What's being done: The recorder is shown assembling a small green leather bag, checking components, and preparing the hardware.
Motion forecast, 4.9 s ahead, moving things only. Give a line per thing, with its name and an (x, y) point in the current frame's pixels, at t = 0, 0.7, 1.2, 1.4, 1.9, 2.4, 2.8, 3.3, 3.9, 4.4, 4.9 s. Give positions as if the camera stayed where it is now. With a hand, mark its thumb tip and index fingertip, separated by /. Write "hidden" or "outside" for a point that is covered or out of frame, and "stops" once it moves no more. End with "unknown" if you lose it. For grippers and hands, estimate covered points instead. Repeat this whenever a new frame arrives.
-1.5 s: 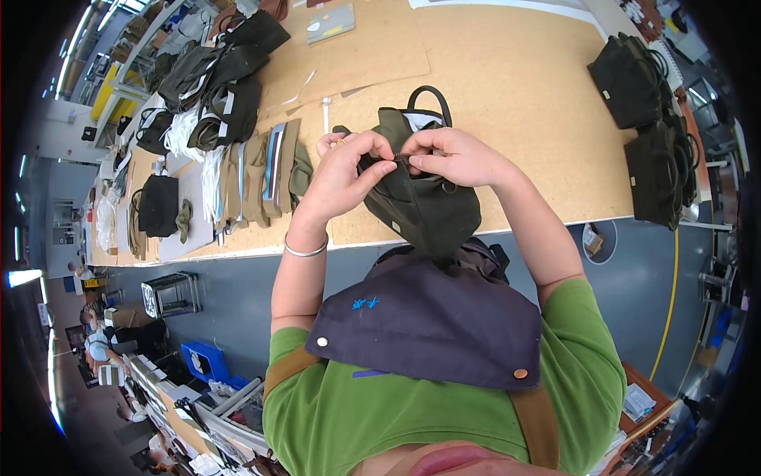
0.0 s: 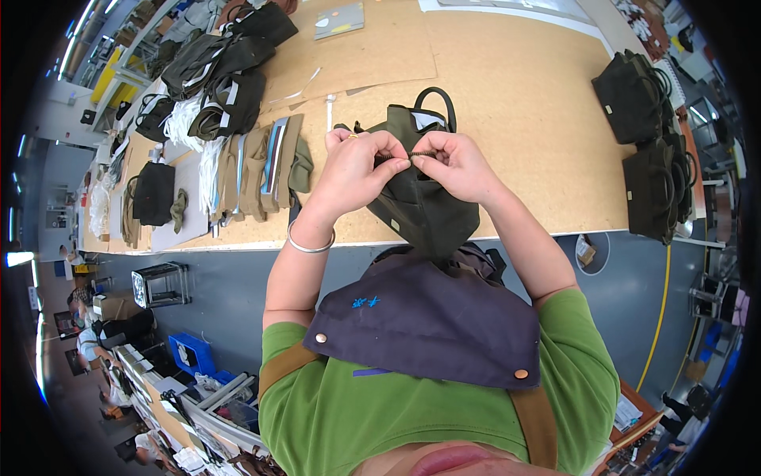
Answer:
small dark green handbag: (422, 184) (418, 184) (419, 188) (416, 188) (413, 189) (416, 190) (415, 193) (398, 198) (411, 201) (413, 200) (407, 200)
left hand: (404, 167)/(396, 165) (391, 168)/(389, 162) (392, 170)/(390, 163) (392, 171)/(393, 163) (394, 164)/(392, 157) (403, 157)/(404, 148) (409, 164)/(406, 150) (373, 183)/(360, 173) (399, 195)/(397, 184) (405, 191)/(403, 190) (389, 182)/(389, 176)
right hand: (413, 161)/(413, 163) (404, 184)/(414, 176) (400, 188)/(410, 186) (401, 188)/(410, 185) (417, 164)/(421, 153) (424, 151)/(421, 153) (420, 154)/(419, 151) (428, 202)/(420, 183) (430, 177)/(429, 175) (432, 175)/(435, 173) (433, 169)/(427, 168)

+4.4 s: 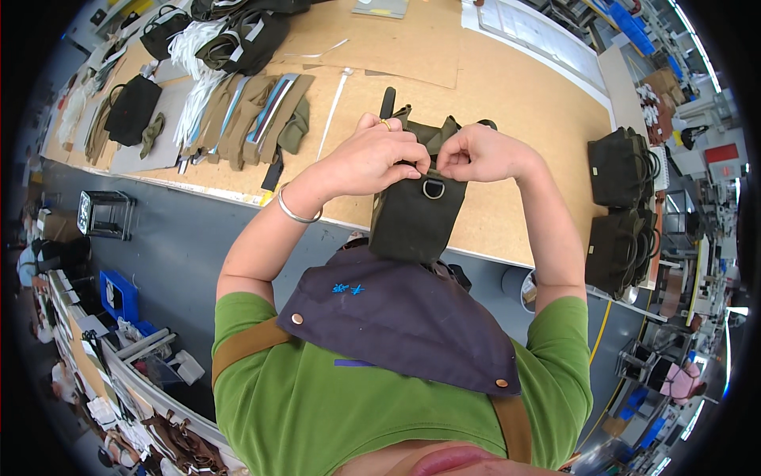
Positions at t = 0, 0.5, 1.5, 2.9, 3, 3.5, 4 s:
small dark green handbag: (419, 190) (412, 188) (414, 191) (402, 191) (398, 191) (427, 165) (432, 161)
left hand: (415, 179)/(415, 177) (404, 166)/(404, 160) (409, 172)/(407, 172) (434, 161)/(423, 150) (427, 159)/(416, 148) (385, 210)/(391, 188) (417, 226)/(428, 184)
right hand: (443, 173)/(444, 173) (445, 168)/(439, 166) (436, 171)/(437, 175) (433, 186)/(439, 184) (430, 188)/(439, 184) (464, 195)/(475, 180) (430, 173)/(437, 165)

